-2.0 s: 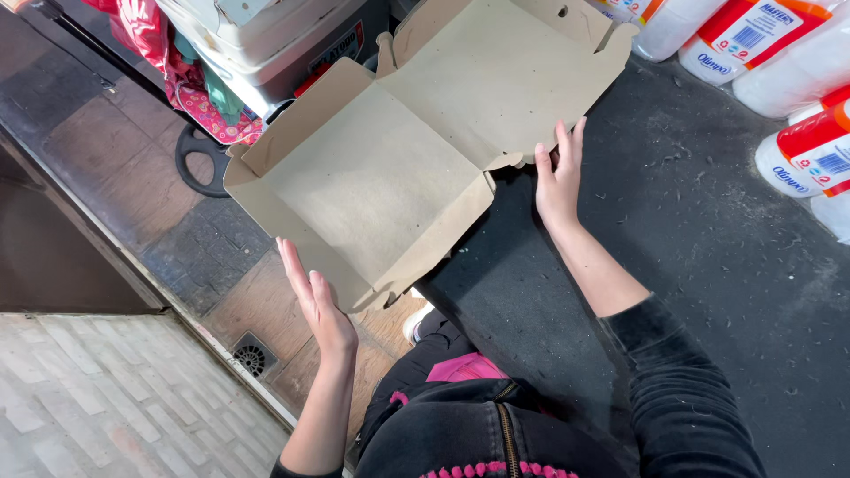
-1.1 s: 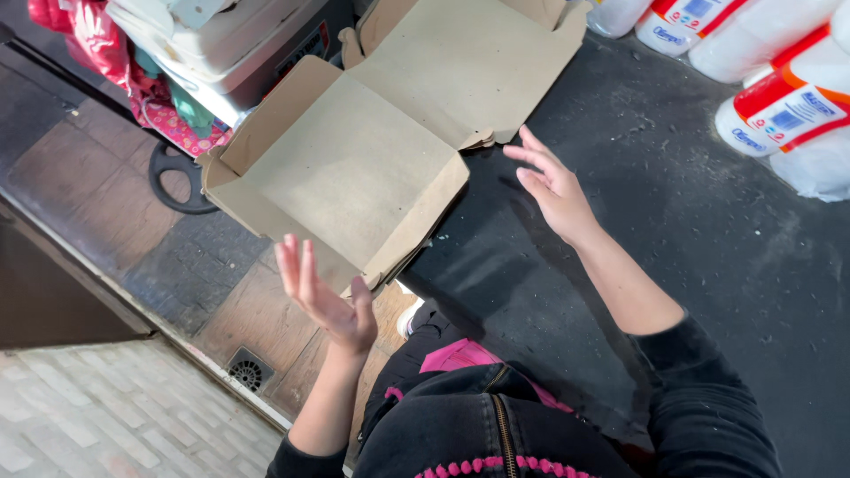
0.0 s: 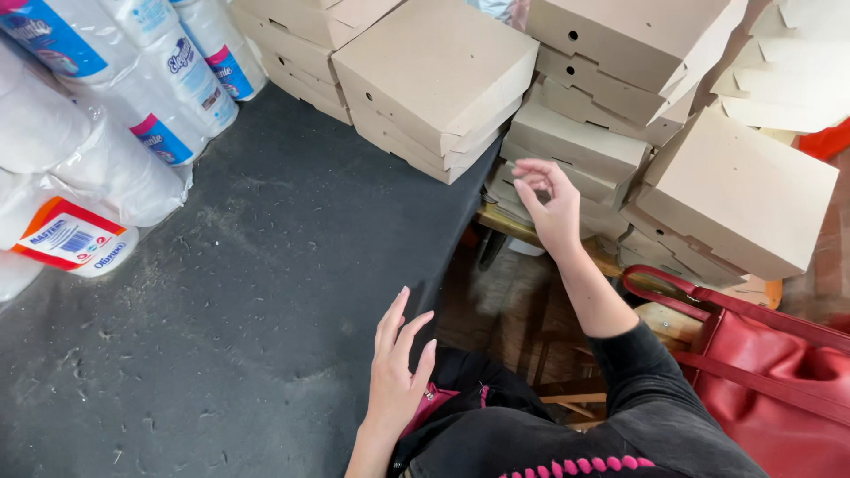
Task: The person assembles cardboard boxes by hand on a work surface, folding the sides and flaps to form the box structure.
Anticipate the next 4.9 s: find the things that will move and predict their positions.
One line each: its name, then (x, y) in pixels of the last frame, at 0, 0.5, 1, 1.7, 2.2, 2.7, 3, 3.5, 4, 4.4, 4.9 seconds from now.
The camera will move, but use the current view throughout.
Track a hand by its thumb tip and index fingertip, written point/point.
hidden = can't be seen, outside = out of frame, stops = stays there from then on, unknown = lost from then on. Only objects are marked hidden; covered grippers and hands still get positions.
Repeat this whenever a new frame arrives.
brown cardboard pizza box: (436, 69) (437, 73) (386, 95) (164, 353) (170, 370) (159, 373) (132, 372) (123, 391) stops
left hand: (431, 342)/(434, 316) (418, 338)/(419, 316) (380, 350)/(373, 320) (203, 454)/(135, 450) (181, 435)/(104, 441) (190, 417)/(98, 430) (182, 430)/(99, 432) outside outside outside outside
right hand: (518, 182)/(518, 165) (453, 142)/(441, 114) (434, 163)/(457, 123) (204, 326)/(155, 275) (213, 330)/(160, 281) (223, 343)/(164, 310) (155, 376)/(104, 337) (176, 353)/(133, 342) (160, 347)/(157, 312) (133, 330)/(162, 334) (130, 317)/(158, 294)

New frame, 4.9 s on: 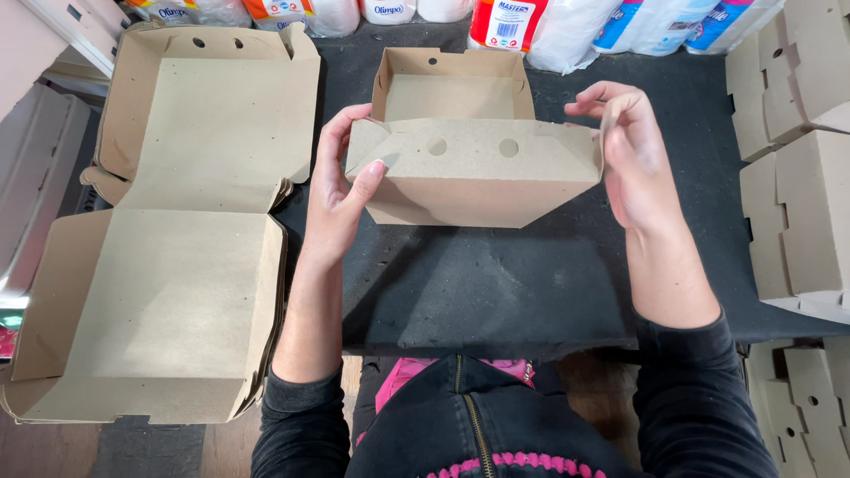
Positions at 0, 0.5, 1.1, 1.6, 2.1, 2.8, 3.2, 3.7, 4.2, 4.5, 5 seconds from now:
brown cardboard pizza box: (465, 146) (463, 146) (463, 150) (459, 193) (455, 196) (492, 172) (487, 151) (486, 149) (486, 149) (486, 153) (440, 160)
left hand: (379, 162)/(365, 112) (355, 127)/(362, 125) (328, 109)/(343, 138) (392, 271)/(394, 221) (379, 337)/(370, 341) (460, 287)/(460, 264) (416, 214)/(410, 212) (428, 208)/(414, 210) (431, 205)/(415, 208) (416, 201)/(399, 204) (366, 209)/(351, 213)
right hand: (613, 131)/(605, 132) (564, 163)/(604, 133) (564, 168)/(585, 140) (555, 110)/(558, 93) (553, 131)/(551, 131) (612, 211)/(598, 203) (580, 228)/(531, 219) (480, 226)/(473, 214) (478, 222)/(468, 220) (511, 235)/(501, 219) (535, 230)/(525, 224)

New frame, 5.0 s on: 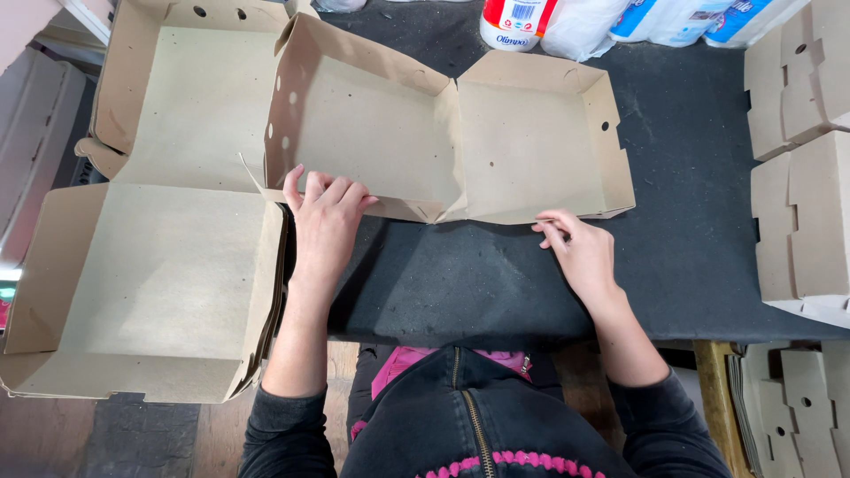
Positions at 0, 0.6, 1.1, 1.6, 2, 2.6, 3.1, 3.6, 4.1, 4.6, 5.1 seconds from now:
brown cardboard pizza box: (454, 149) (461, 142) (460, 143) (460, 141) (465, 134) (454, 153) (449, 134) (442, 109) (433, 73) (459, 94) (450, 100)
left hand: (376, 197)/(361, 200) (494, 246)/(492, 218) (500, 238)/(493, 218) (499, 232)/(494, 219) (529, 191)/(508, 186) (537, 87)/(527, 82) unknown
right hand: (547, 225)/(538, 219) (596, 211)/(593, 204) (612, 207)/(599, 209) (656, 201)/(632, 220) (669, 196)/(660, 206) (656, 215)/(680, 202) (688, 220)/(710, 212) (565, 237)/(566, 224) (500, 208)/(503, 192) (556, 183)/(563, 179) (551, 186)/(556, 182)

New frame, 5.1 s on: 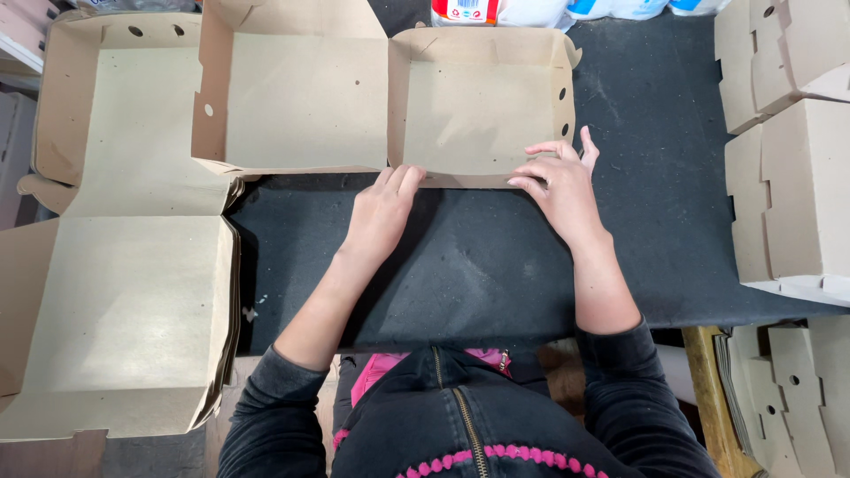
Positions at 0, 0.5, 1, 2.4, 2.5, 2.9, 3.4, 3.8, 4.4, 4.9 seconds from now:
brown cardboard pizza box: (392, 104) (391, 103) (405, 115) (450, 131) (449, 131) (466, 140) (470, 151) (468, 159) (256, 208) (116, 208)
left hand: (411, 186)/(416, 180) (403, 175)/(409, 180) (407, 183)/(408, 191) (304, 197)/(303, 201) (306, 202)/(303, 206) (285, 228)/(283, 231) (295, 203)/(309, 195) (276, 233)/(291, 213) (74, 467)/(57, 438) (102, 469)/(60, 456)
right hand: (507, 183)/(512, 178) (504, 182)/(508, 178) (541, 187)/(550, 182) (406, 195)/(389, 192) (405, 193)/(389, 190) (440, 218)/(425, 218) (588, 198)/(573, 184) (612, 208)/(594, 194) (433, 146)/(418, 138) (235, 96)/(217, 81)

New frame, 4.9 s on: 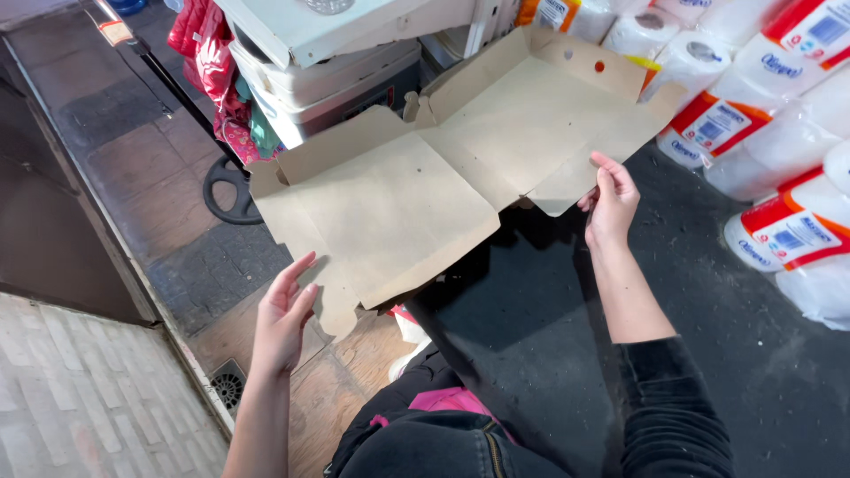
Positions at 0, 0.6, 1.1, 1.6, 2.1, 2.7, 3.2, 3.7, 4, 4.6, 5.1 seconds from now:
brown cardboard pizza box: (467, 162) (455, 164) (444, 161) (522, 186) stops
brown cardboard pizza box: outside outside outside outside outside outside outside outside outside (635, 294) (646, 286)
left hand: (313, 286)/(302, 255) (324, 278)/(296, 245) (325, 266)/(289, 244) (322, 260)/(272, 241) (524, 337)/(545, 315) outside outside outside (686, 444)/(711, 446) (712, 396)/(756, 370) (720, 364)/(774, 338)
right hand: (603, 170)/(601, 154) (556, 201)/(593, 182) (541, 203)/(572, 179) (537, 214)/(558, 186) (655, 342)/(638, 310) outside outside outside outside (799, 419)/outside (806, 403)/outside

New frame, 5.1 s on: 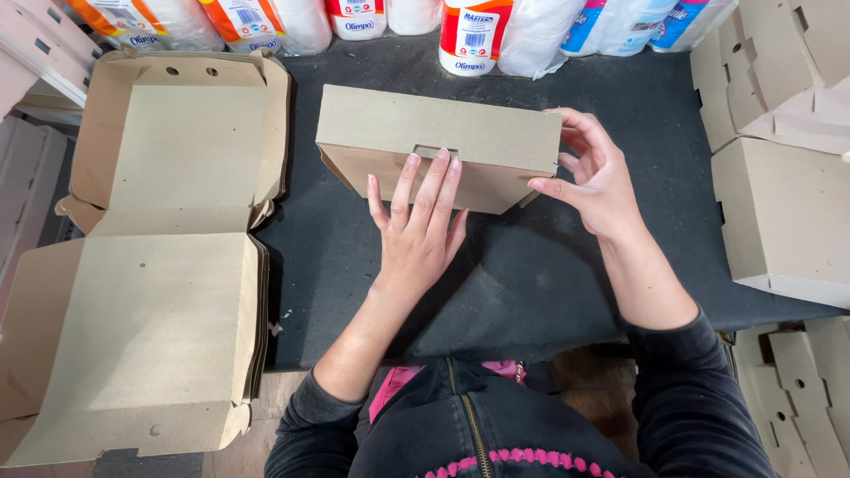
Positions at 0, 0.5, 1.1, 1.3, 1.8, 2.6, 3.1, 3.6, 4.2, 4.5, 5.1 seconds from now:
brown cardboard pizza box: (438, 149) (461, 132) (460, 120) (461, 120) (459, 124) (454, 119) (452, 127) (450, 124) (451, 130) (449, 135) (452, 169)
left hand: (463, 205)/(460, 163) (487, 184)/(480, 135) (489, 176)/(479, 138) (490, 186)/(480, 144) (392, 149)/(389, 111) (374, 161)/(364, 110) (378, 170)/(367, 120) (376, 166)/(361, 119) (371, 149)/(356, 143) (386, 134)/(364, 166) (399, 205)/(375, 198)
right hand: (526, 179)/(552, 114) (544, 153)/(585, 83) (587, 151)/(575, 77) (547, 166)/(543, 106) (549, 134)/(526, 132) (569, 113)/(550, 89) (557, 127)/(557, 154) (616, 93)/(587, 116) (557, 153)/(585, 134) (560, 153)/(582, 133) (677, 157)/(611, 122)

